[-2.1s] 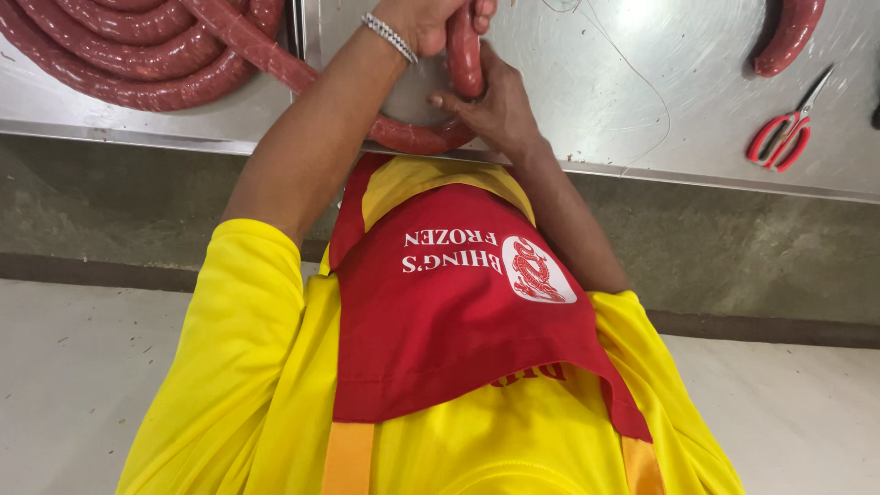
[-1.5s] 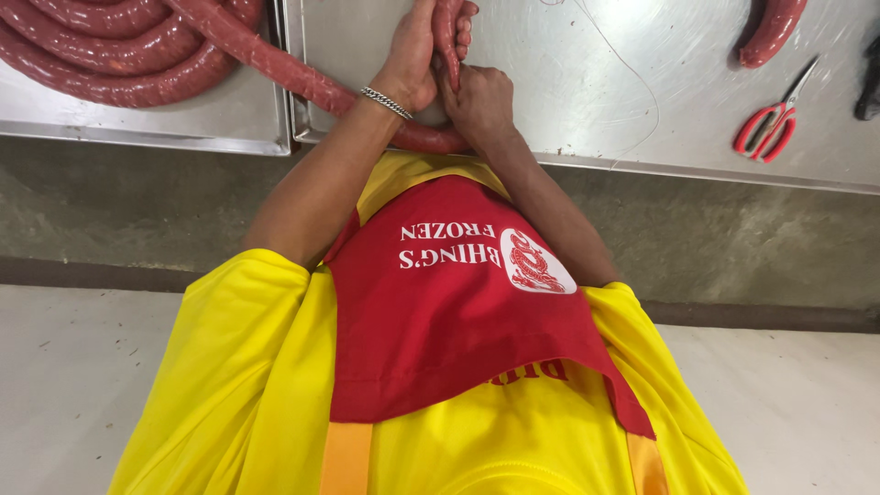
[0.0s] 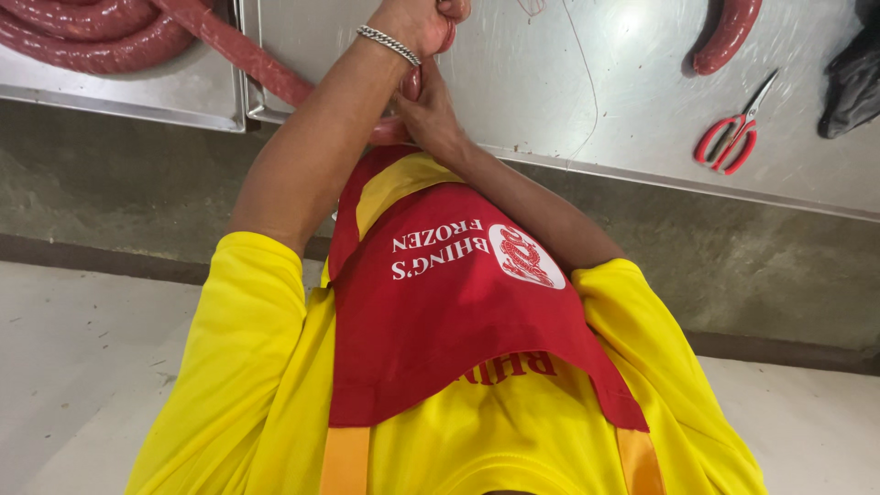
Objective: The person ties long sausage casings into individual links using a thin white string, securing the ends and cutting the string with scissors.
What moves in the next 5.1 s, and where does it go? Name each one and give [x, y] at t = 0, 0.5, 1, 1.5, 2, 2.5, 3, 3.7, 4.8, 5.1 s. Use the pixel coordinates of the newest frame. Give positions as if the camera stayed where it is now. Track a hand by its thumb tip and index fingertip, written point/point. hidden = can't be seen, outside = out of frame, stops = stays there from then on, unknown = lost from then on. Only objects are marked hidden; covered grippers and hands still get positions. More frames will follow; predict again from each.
long red sausage: [278, 77] [283, 75] [286, 75] [311, 86] [308, 79] [302, 76] [296, 77] [301, 83] [281, 92] [282, 92]
thin white string: [588, 71] [588, 71] [588, 71] [588, 71] [588, 71] [593, 71] [593, 78] [508, 117] [559, 211] [512, 131]
right hand: [385, 84]/[402, 39] [432, 56]/[429, 77] [407, 81]/[424, 82] [423, 77]/[431, 88] [502, 1]/outside [497, 25]/[508, 14] [497, 16]/[491, 29] [563, 158]/[559, 154] [622, 274]/[623, 282] [688, 214]/[679, 217]

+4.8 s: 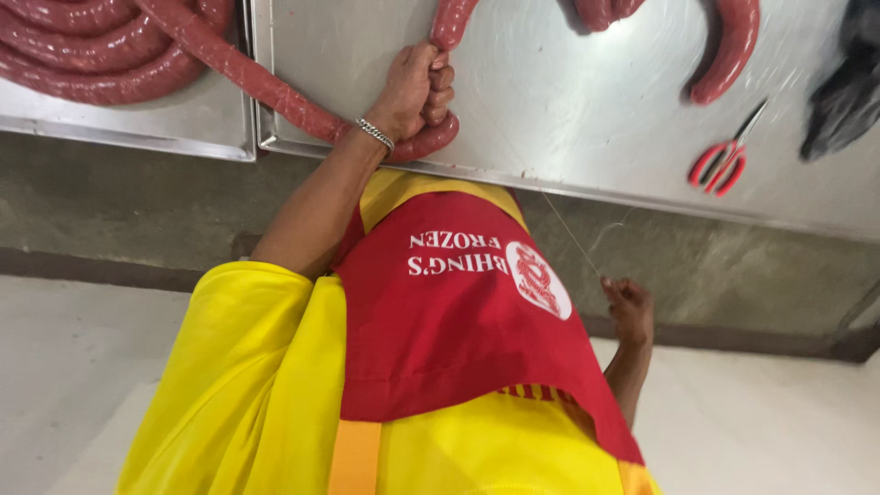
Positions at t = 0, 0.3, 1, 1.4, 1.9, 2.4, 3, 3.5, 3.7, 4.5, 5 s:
long red sausage: [289, 103] [290, 103] [302, 96] [293, 89] [281, 97] [294, 99] [294, 88] [298, 96] [281, 101] [307, 81] [296, 84]
thin white string: [561, 223] [516, 145] [454, 74] [465, 55] [573, 228] [517, 111] [478, 88] [620, 219] [589, 229] [536, 134] [498, 103]
left hand: [441, 47]/[435, 65] [442, 47]/[438, 67] [444, 65]/[443, 82] [439, 52]/[432, 71] [441, 48]/[431, 71] [435, 61]/[446, 85] [431, 65]/[432, 89] [431, 49]/[427, 70] [413, 48]/[413, 73] [450, 84]/[461, 99] [433, 74]/[451, 85]
right hand: [618, 282]/[619, 290] [683, 226]/[673, 228] [469, 77]/[450, 8] [773, 214]/[788, 178] [624, 283]/[619, 282] [668, 99]/[743, 72] [554, 124]/[558, 86] [658, 290]/[640, 289] [645, 283]/[643, 289] [736, 145]/[725, 133] [686, 44]/[743, 15]

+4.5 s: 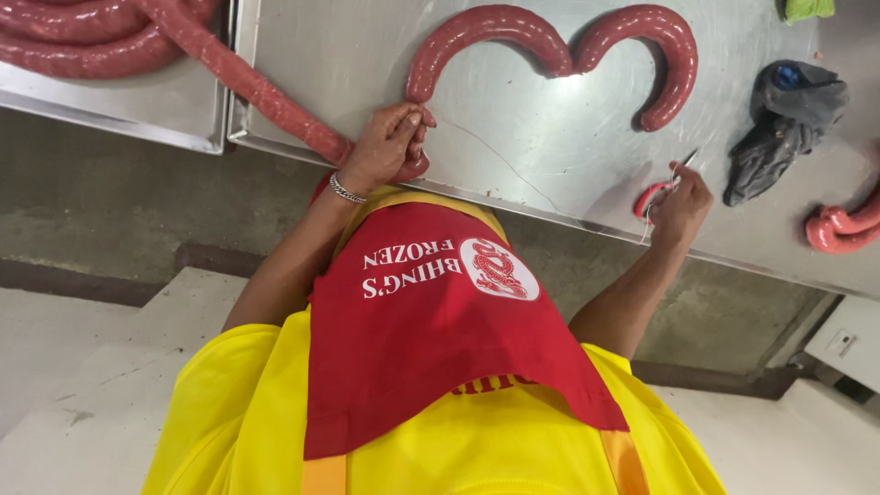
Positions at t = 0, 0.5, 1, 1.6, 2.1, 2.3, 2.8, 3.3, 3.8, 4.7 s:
red-handled scissors: [657, 194] [657, 194] [657, 194] [657, 194] [657, 194] [657, 194] [632, 201] [465, 204] [397, 142] [576, 171]
long red sausage: [279, 107] [268, 109] [261, 100] [242, 109] [228, 122] [216, 127] [236, 126] [232, 133] [228, 116] [229, 131]
pair of curved sausage links: [572, 62] [572, 62] [572, 62] [572, 62] [572, 62] [572, 62] [572, 62] [572, 62] [572, 62] [522, 47]
thin white string: [502, 162] [466, 133] [520, 181] [616, 266] [538, 279] [585, 308] [392, 130] [406, 148] [380, 118] hidden
left hand: [421, 115]/[431, 128] [405, 105]/[421, 115] [376, 85]/[394, 99] [418, 92]/[424, 94] [411, 107]/[412, 99] [391, 94]/[396, 85] [384, 93]/[390, 94] [375, 97]/[387, 103] [376, 105]/[392, 102] [414, 137]/[416, 138]
right hand: [678, 175]/[668, 164] [631, 85]/[677, 63] [431, 130]/[376, 73] [629, 309]/[625, 303] [582, 332]/[584, 336] [620, 313]/[608, 319] [619, 210]/[632, 216] [475, 214]/[469, 195] [408, 150]/[421, 159] [500, 79]/[516, 36]

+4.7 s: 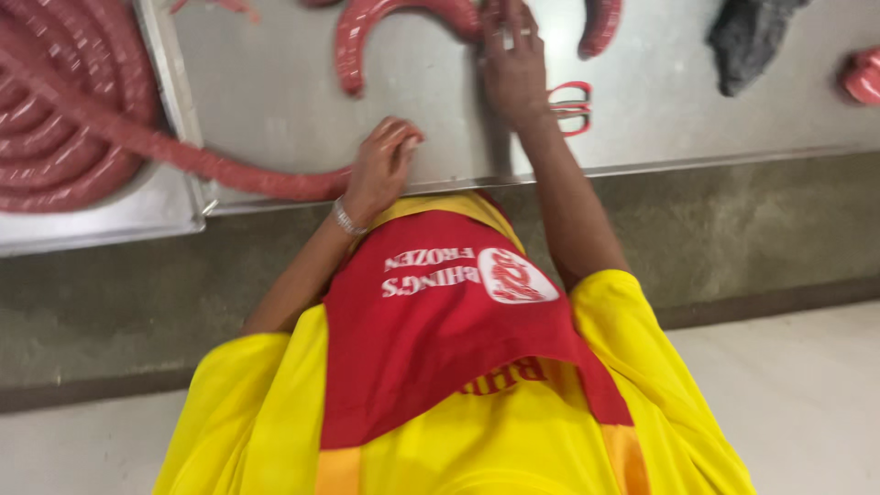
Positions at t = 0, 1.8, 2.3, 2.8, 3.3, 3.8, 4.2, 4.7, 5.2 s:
long red sausage: [247, 177] [222, 175] [231, 178] [248, 196] [286, 182] [307, 164] [308, 175] [326, 169] [335, 158]
thin white string: hidden [420, 175] [416, 176] [419, 189] [444, 175] [500, 156] [491, 169] [477, 163] [490, 176]
left hand: [411, 139]/[414, 140] [411, 143]/[419, 145] [406, 139]/[414, 138] [404, 149]/[412, 149] [434, 152]/[443, 150] [427, 143]/[440, 144] [446, 140]/[450, 155] [486, 156]/[487, 142] [470, 154]/[480, 157]

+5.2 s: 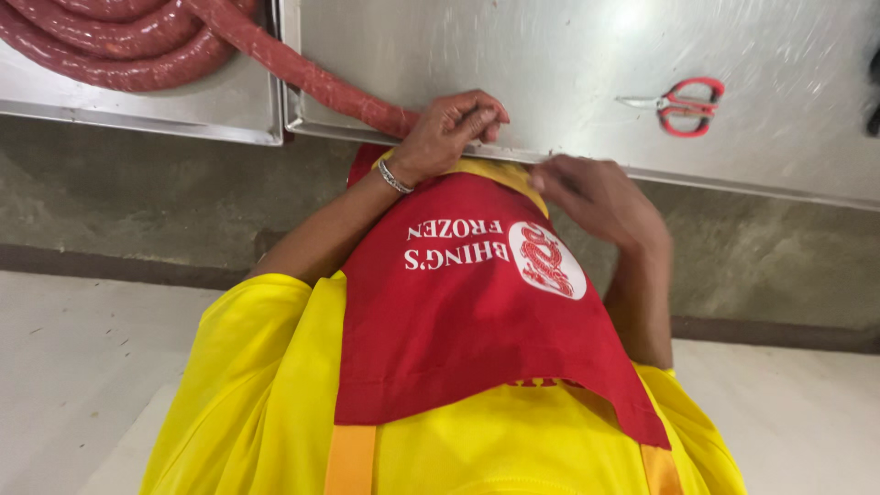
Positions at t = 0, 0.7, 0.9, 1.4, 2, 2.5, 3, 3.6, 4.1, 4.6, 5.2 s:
red-handled scissors: [677, 106] [677, 106] [636, 106] [515, 138] [583, 156] [681, 111] stops
long red sausage: [337, 94] [277, 105] [258, 102] [249, 90] [263, 85] [267, 91] [267, 91] [267, 91] [267, 91] [267, 91] [246, 84]
thin white string: [509, 143] [503, 102] [484, 78] [483, 65] [471, 35] [552, 114] [498, 111] [512, 113] [501, 117] [517, 102] [579, 79]
left hand: [491, 114]/[501, 119] [507, 86]/[509, 89] [511, 35]/[517, 46] [514, 6]/[512, 30] outside/[494, 19] [539, 119]/[555, 108] [514, 104]/[520, 110] [509, 108]/[512, 111] [498, 114]/[499, 125] [488, 112]/[488, 119] [342, 129]/[322, 91]
right hand: [544, 177]/[543, 175] [650, 130]/[681, 101] [630, 113]/[646, 96] [490, 176]/[531, 166] [576, 151]/[588, 151] [576, 134]/[591, 90] [508, 126]/[482, 115] [500, 131]/[498, 118] [506, 113]/[524, 106] [550, 94]/[544, 61] [671, 32]/outside

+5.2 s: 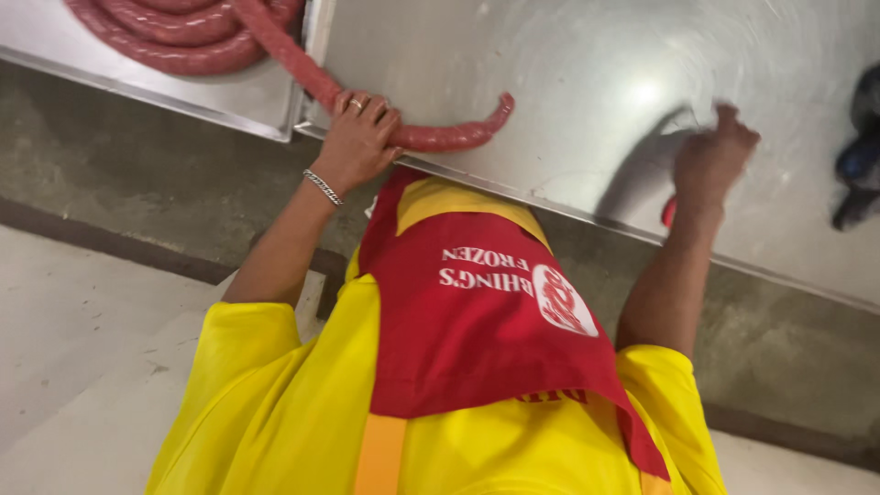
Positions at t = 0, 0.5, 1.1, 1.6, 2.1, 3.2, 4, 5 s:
long red sausage: [337, 99] [382, 116] [469, 155] [481, 160] [484, 163] [469, 162] [481, 147] [493, 130]
thin white string: [628, 161] [679, 155] [679, 155] [679, 155] [679, 155] [679, 155] [636, 179] [587, 185]
left hand: [403, 156]/[397, 120] [456, 179]/[442, 147] [481, 177]/[471, 161] [484, 178]/[465, 158] [479, 178]/[462, 154] [479, 181]/[457, 154] [469, 163]/[460, 143] [519, 136]/[516, 128]
right hand: [702, 141]/[715, 114] [481, 168]/[487, 146] [480, 167]/[496, 156] [529, 151]/[541, 150] [560, 149]/[579, 155] [463, 162]/[485, 155] [670, 168]/[675, 169] [638, 178]/[690, 152]

